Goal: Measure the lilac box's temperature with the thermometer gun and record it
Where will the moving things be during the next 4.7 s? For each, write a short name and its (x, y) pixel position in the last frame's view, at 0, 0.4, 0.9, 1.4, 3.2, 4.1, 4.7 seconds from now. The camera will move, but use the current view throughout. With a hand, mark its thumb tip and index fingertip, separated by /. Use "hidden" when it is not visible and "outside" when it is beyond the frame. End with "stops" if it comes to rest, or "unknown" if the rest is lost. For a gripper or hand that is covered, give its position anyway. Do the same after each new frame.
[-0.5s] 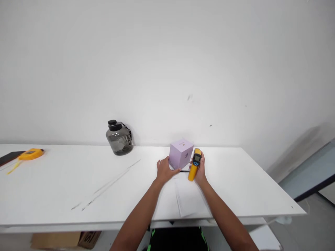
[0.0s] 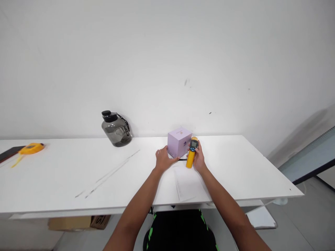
left hand: (179, 157)/(170, 148) (178, 156)/(169, 147) (178, 157)/(169, 147) (178, 156)/(169, 147) (175, 156)/(166, 146) (173, 152)/(169, 154) (176, 158)/(175, 160)

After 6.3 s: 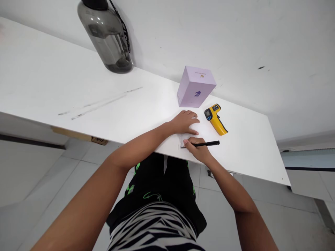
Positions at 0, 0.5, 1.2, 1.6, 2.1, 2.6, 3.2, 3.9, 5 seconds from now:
yellow thermometer gun: (215, 119) (215, 119) (215, 119) (215, 119) (215, 119) (215, 119) (215, 119) (215, 119) (217, 110)
black pen: (202, 144) (200, 144) (200, 144) (200, 144) (201, 143) (202, 143) (203, 137) (186, 135) (186, 135)
left hand: (197, 134)/(198, 123) (198, 134)/(199, 124) (198, 134)/(199, 124) (197, 134)/(198, 123) (197, 134)/(198, 123) (195, 116)/(189, 118) (183, 104)/(178, 90) (190, 106)/(173, 80) (189, 108)/(178, 84)
right hand: (182, 139)/(187, 149) (181, 142)/(186, 151) (181, 142)/(188, 150) (182, 140)/(187, 149) (183, 139)/(190, 149) (183, 139)/(190, 149) (187, 132)/(187, 141) (193, 123)/(186, 114) (220, 109)/(213, 105)

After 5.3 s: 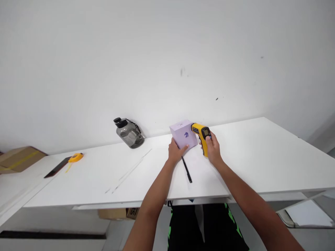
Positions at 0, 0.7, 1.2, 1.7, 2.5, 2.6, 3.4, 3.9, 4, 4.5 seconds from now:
yellow thermometer gun: (203, 136) (196, 142) (195, 145) (196, 145) (197, 145) (197, 145) (200, 143) (201, 141) (201, 141) (199, 139)
left hand: (188, 145)/(178, 138) (186, 142)/(179, 138) (186, 142)/(178, 138) (187, 144)/(178, 138) (188, 144)/(179, 139) (188, 144)/(180, 140) (189, 144)/(180, 138) (184, 142)/(172, 138) (184, 143)/(172, 138) (185, 150)/(178, 155)
right hand: (207, 137)/(205, 132) (200, 141)/(196, 137) (200, 141)/(204, 134) (203, 139)/(198, 138) stops

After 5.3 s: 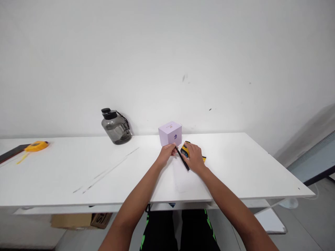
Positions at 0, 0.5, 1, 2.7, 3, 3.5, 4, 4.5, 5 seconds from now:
black pen: (182, 158) (188, 159) (186, 155) (186, 155) (186, 154) (186, 154) (186, 154) (184, 165) (172, 170)
left hand: (176, 143)/(177, 150) (176, 150)/(172, 157) (174, 149)/(158, 136) (171, 141)/(163, 139) (172, 142)/(162, 139) (173, 143)/(163, 139) (171, 140)/(163, 139) stops
right hand: (181, 153)/(183, 144) (180, 154)/(179, 149) (177, 157)/(179, 159) (177, 158)/(179, 160) (177, 156)/(178, 160) (177, 156)/(179, 159) (178, 157)/(180, 159) (180, 160)/(176, 157) (186, 150)/(189, 146)

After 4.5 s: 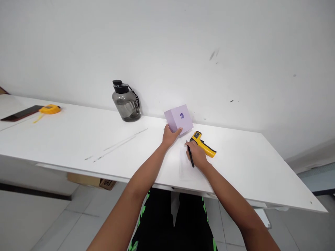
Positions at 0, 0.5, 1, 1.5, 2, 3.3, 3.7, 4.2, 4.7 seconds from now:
lilac box: (178, 119) (179, 120) (182, 121) (185, 122) (184, 122) (188, 122) (180, 120) stops
yellow thermometer gun: (202, 144) (198, 139) (197, 140) (197, 140) (197, 140) (203, 138) (211, 136) stops
black pen: (191, 155) (178, 157) stops
right hand: (188, 149)/(184, 145) (196, 141)/(199, 136) (198, 139)/(200, 143) (198, 140)/(201, 143) (199, 139)/(202, 142) (205, 133)/(200, 138) (220, 133)/(208, 138) stops

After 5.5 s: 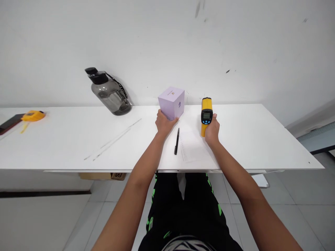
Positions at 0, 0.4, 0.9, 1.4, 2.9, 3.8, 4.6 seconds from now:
yellow thermometer gun: (206, 116) (206, 116) (198, 116) (193, 122) (205, 119) stops
black pen: (177, 142) (177, 142) (178, 143) (188, 132) (199, 129) (194, 128) (194, 128)
left hand: (177, 118)/(162, 109) (173, 120)/(169, 126) (180, 130)/(175, 134) (182, 117)/(185, 123) (178, 119)/(160, 107) stops
right hand: (215, 111)/(205, 121) (216, 111)/(205, 121) (206, 114)/(201, 119) (199, 119)/(199, 122) (187, 125)/(186, 125) (182, 131)/(183, 135) (183, 132)/(183, 135)

